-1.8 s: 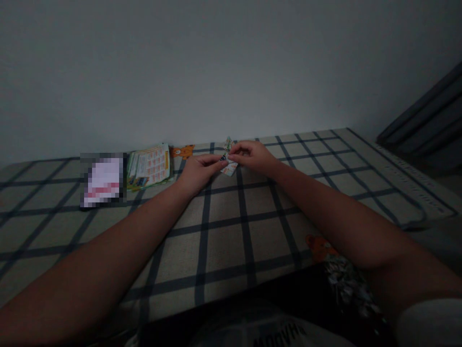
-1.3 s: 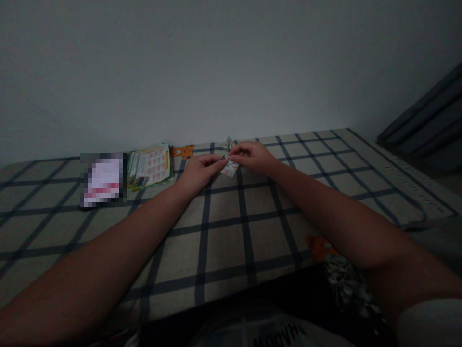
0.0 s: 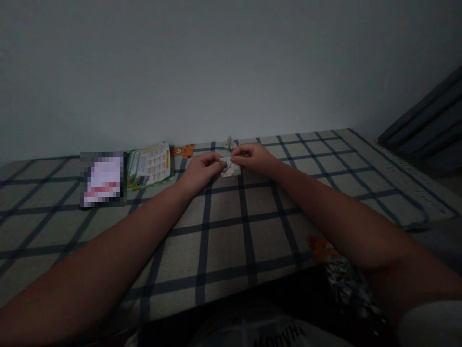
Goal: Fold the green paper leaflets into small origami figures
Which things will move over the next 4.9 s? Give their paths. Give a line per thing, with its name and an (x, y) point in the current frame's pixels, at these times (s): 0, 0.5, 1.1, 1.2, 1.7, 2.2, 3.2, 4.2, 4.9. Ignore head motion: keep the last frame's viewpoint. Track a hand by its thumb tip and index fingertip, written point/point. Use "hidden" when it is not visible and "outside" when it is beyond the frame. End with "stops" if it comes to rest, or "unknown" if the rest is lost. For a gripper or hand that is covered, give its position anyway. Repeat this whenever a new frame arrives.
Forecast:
small folded printed paper leaflet: (230, 167) (234, 166) (230, 158) (231, 158) (231, 158) (232, 160) (234, 164) (230, 152) (226, 157)

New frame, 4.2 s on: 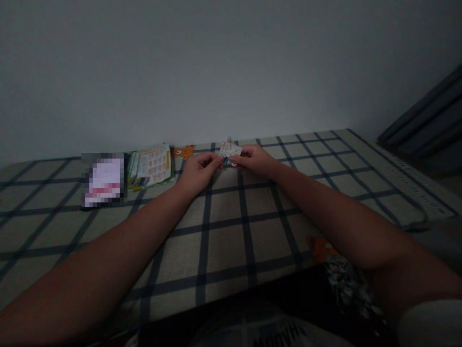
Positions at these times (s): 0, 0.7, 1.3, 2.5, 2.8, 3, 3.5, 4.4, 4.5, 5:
left hand: (223, 158)/(222, 166) (224, 159)/(220, 167) (226, 159)/(225, 158) (216, 149)/(214, 167) (218, 151)/(217, 168) (228, 159)/(224, 167) (223, 162)/(227, 151) (224, 158)/(218, 140) (225, 159)/(218, 141) (225, 159)/(223, 143)
right hand: (227, 159)/(231, 162) (226, 164)/(234, 170) (226, 164)/(237, 171) (229, 153)/(236, 161) (229, 154)/(233, 159) (229, 154)/(233, 157) (229, 163)/(226, 158) (228, 171)/(225, 165) (228, 170)/(225, 165) (227, 166)/(229, 165)

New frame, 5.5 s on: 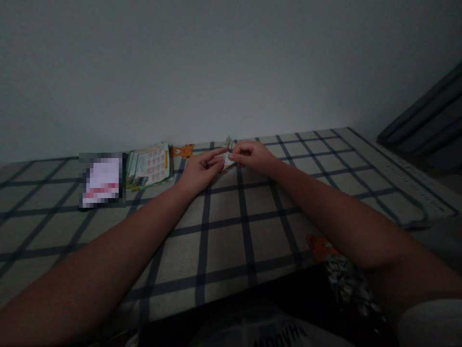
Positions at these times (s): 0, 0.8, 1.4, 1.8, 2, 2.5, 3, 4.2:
small folded printed paper leaflet: (227, 160) (227, 153) (229, 157) (231, 160) (229, 157) (228, 156) (229, 157) (224, 151)
left hand: (227, 162)/(227, 149) (226, 156)/(224, 151) (226, 158)/(225, 156) (229, 162)/(227, 161) (226, 158)/(225, 158) (225, 157)/(224, 157) (226, 158)/(224, 158) (221, 155)/(221, 162)
right hand: (227, 157)/(236, 162) (227, 158)/(227, 149) (226, 156)/(232, 156) (227, 158)/(232, 159) (227, 153)/(231, 158) (229, 155)/(233, 161) stops

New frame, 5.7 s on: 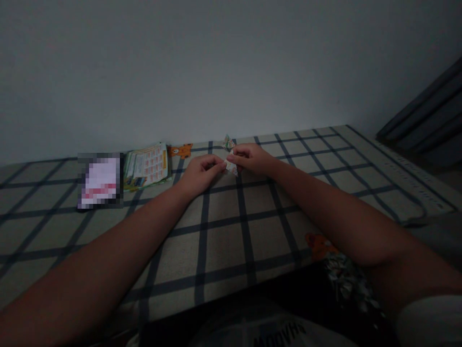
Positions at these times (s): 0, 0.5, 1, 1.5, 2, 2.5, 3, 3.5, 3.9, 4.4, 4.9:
small folded printed paper leaflet: (231, 166) (230, 166) (230, 165) (230, 164) (227, 157) (224, 153) (222, 153) (219, 152) (218, 152) (220, 158) (218, 152)
left hand: (227, 164)/(225, 170) (226, 164)/(222, 171) (229, 164)/(221, 173) (229, 163)/(225, 174) (224, 157)/(223, 167) (222, 155)/(221, 164) (219, 154)/(222, 156) (219, 151)/(220, 158) (217, 151)/(217, 156) (223, 156)/(223, 147) (221, 153)/(221, 145)
right hand: (225, 159)/(236, 164) (225, 159)/(234, 164) (226, 151)/(235, 165) (227, 145)/(235, 163) (223, 156)/(235, 164) (225, 160)/(234, 166) (224, 161)/(232, 168) (224, 155)/(229, 165) (223, 155)/(226, 165) (222, 165)/(229, 168) (219, 158)/(221, 154)

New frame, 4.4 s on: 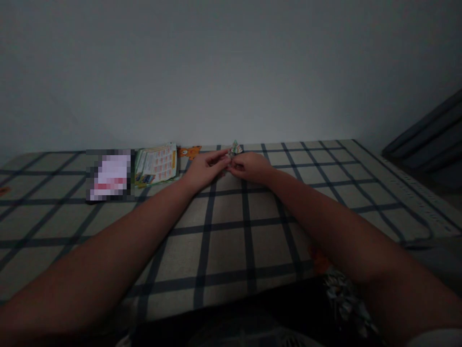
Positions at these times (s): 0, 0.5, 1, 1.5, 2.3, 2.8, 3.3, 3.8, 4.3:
left hand: (231, 161)/(230, 152) (229, 158)/(229, 149) (229, 157)/(230, 149) (229, 159)/(230, 150) (228, 161)/(230, 151) (229, 157)/(231, 148) (226, 159)/(227, 141) stops
right hand: (228, 169)/(235, 172) (227, 162)/(229, 158) (230, 159)/(228, 156) (231, 161)/(227, 153) (230, 161)/(226, 154) (233, 160)/(225, 147) (235, 157)/(226, 152) (234, 159)/(226, 148) (228, 160)/(226, 149)

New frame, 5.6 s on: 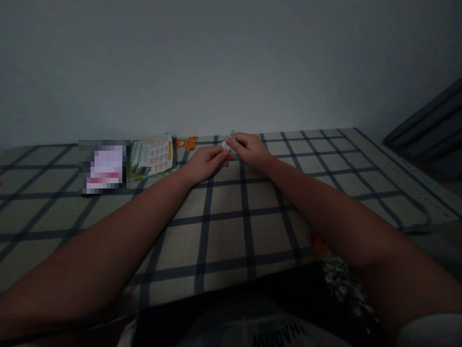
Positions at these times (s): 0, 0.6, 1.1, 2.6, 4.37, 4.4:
left hand: (230, 151)/(226, 165) (230, 155)/(227, 166) (228, 152)/(225, 161) (224, 147)/(224, 157) (223, 143)/(212, 139) (223, 143)/(212, 139)
right hand: (224, 140)/(236, 151) (223, 140)/(228, 153) (224, 139)/(233, 151) (226, 144)/(227, 147) (230, 139)/(231, 141) (231, 138)/(231, 141)

